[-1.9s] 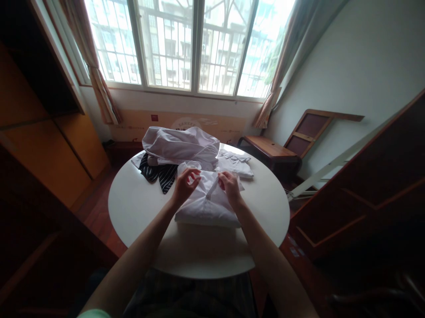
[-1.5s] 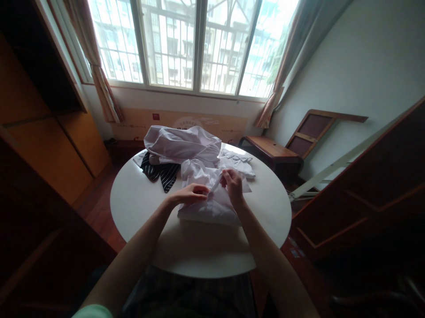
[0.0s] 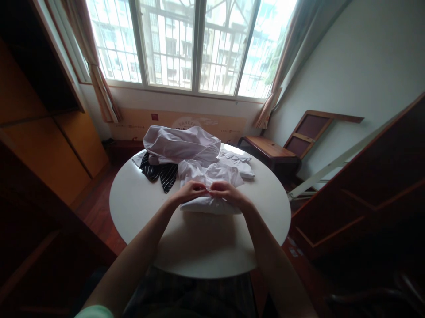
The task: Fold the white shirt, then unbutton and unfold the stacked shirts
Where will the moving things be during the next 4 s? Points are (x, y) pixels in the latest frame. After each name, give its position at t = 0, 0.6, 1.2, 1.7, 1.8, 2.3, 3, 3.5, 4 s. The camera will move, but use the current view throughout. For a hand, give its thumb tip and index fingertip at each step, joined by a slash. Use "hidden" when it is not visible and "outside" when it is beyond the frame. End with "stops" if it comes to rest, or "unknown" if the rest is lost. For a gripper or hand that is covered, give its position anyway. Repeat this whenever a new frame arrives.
white button-up shirt: (210, 185) (207, 183) (207, 182) (207, 183) (207, 182) (209, 179) (212, 211) (214, 224) (211, 219)
left hand: (209, 193)/(208, 196) (209, 194)/(211, 196) (212, 189)/(211, 194) (212, 188)/(213, 192) (212, 189)/(213, 191) (202, 174)/(203, 174) (186, 183)/(186, 184) (211, 223)/(212, 215) (209, 225)/(214, 223)
right hand: (210, 194)/(211, 196) (208, 189)/(211, 192) (212, 184)/(214, 186) (212, 185)/(214, 187) (212, 185)/(215, 188) (232, 172)/(235, 176) (231, 174)/(231, 176) (215, 187)/(215, 187) (213, 228)/(214, 226)

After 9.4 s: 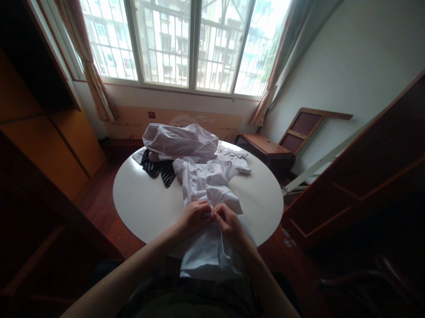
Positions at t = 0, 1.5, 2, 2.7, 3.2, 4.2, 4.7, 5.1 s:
white button-up shirt: (211, 212) (211, 212) (211, 212) (211, 211) (211, 211) (211, 213) (214, 215) (211, 225)
left hand: (210, 218)/(210, 217) (214, 217)/(212, 218) (215, 217)/(213, 217) (216, 217)/(211, 220) (214, 217)/(211, 220) (215, 213)/(212, 213) (203, 196)/(200, 198) (157, 181)/(155, 185)
right hand: (216, 214)/(216, 217) (216, 213)/(218, 216) (216, 213)/(218, 216) (216, 213)/(218, 216) (216, 214)/(218, 217) (221, 209)/(223, 212) (235, 203)/(234, 205) (287, 201)/(288, 202)

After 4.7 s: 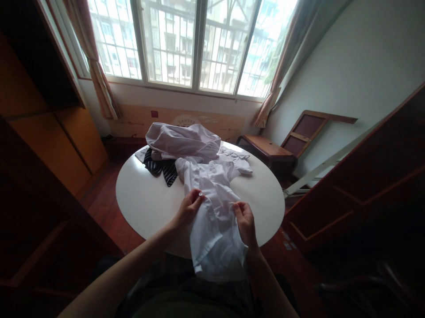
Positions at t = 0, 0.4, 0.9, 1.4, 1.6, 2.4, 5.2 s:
white button-up shirt: (215, 215) (212, 225) (199, 237) (207, 228) (207, 215) (199, 218) (205, 216)
left hand: (204, 196)/(202, 198) (160, 180)/(157, 184) (205, 192)/(195, 190) (171, 163)/(170, 164) (138, 148)/(134, 147) (158, 175)/(154, 170) (147, 177)/(148, 170)
right hand: (236, 203)/(235, 206) (289, 203)/(289, 205) (241, 208)/(249, 211) (265, 191)/(276, 199) (313, 172)/(319, 180) (263, 195)/(262, 189) unknown

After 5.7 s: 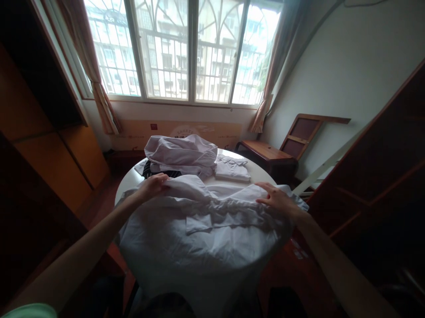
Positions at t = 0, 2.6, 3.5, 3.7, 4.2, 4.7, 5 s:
white button-up shirt: (206, 228) (166, 126) (181, 144) (184, 146) (182, 150) stops
white button-up shirt: (232, 169) (232, 169) (232, 168) (233, 166) (212, 201) (209, 208) (209, 208)
left hand: (170, 186)/(168, 184) (158, 101)/(153, 89) unknown
right hand: (257, 198)/(254, 183) (223, 166)/(224, 159) (227, 174)/(226, 171) (231, 167)/(230, 170) (216, 178)/(216, 183) (211, 186)/(211, 190) (211, 190)/(211, 190)

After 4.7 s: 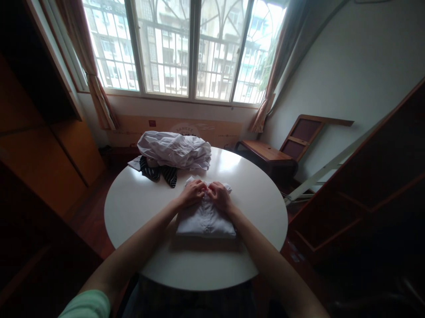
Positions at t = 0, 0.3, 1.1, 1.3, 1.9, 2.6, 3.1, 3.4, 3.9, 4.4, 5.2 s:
white button-up shirt: (207, 212) (207, 212) (206, 213) (205, 211) (203, 194) (199, 185) (192, 181) (192, 181) (192, 181) (201, 177) (204, 183)
left hand: (204, 192)/(206, 192) (204, 195)/(208, 193) (205, 193)/(203, 195) (202, 187)/(198, 192) (200, 188)/(203, 186) (210, 198)/(209, 198) (205, 191)/(207, 192) (205, 193)/(206, 192) (203, 193)/(206, 194) (200, 179)/(202, 178) (179, 155)/(177, 157)
right hand: (209, 189)/(209, 193) (209, 194)/(209, 194) (208, 193)/(207, 195) (203, 196)/(203, 199) (225, 178)/(224, 179) (223, 179)/(225, 181) (206, 194)/(209, 198) (207, 194)/(209, 198) (210, 193)/(212, 197) (228, 178)/(231, 185) (239, 162)/(241, 171)

